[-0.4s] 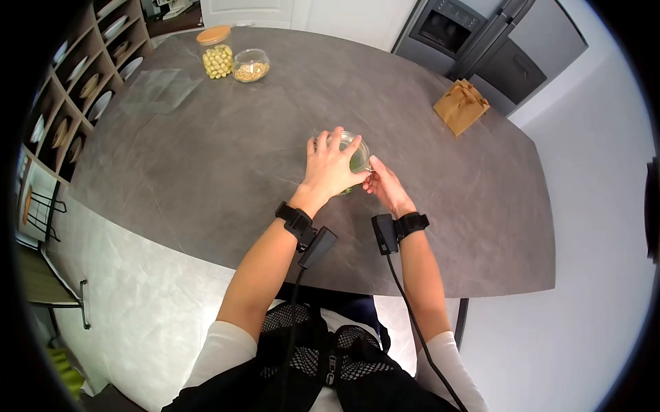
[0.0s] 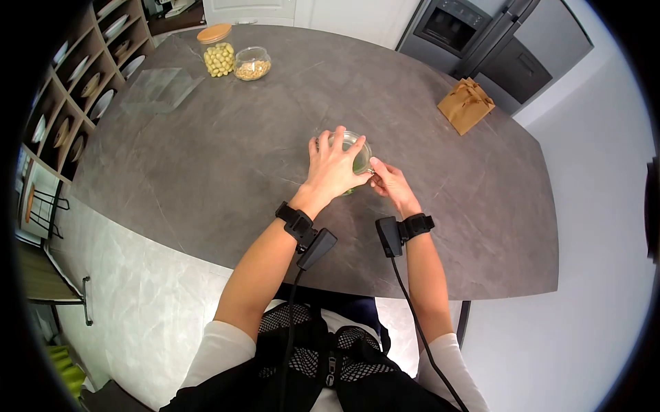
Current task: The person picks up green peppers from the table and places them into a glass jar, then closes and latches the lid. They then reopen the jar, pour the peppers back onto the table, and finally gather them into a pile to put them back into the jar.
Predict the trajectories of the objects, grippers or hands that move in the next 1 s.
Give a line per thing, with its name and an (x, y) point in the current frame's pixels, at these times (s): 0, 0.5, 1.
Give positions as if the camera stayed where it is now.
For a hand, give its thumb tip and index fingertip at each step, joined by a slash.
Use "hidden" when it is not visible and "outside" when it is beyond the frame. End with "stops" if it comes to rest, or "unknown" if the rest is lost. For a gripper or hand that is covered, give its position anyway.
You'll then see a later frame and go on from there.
right hand: (372, 159)/(367, 172) (374, 161)/(373, 163) (379, 161)/(379, 163)

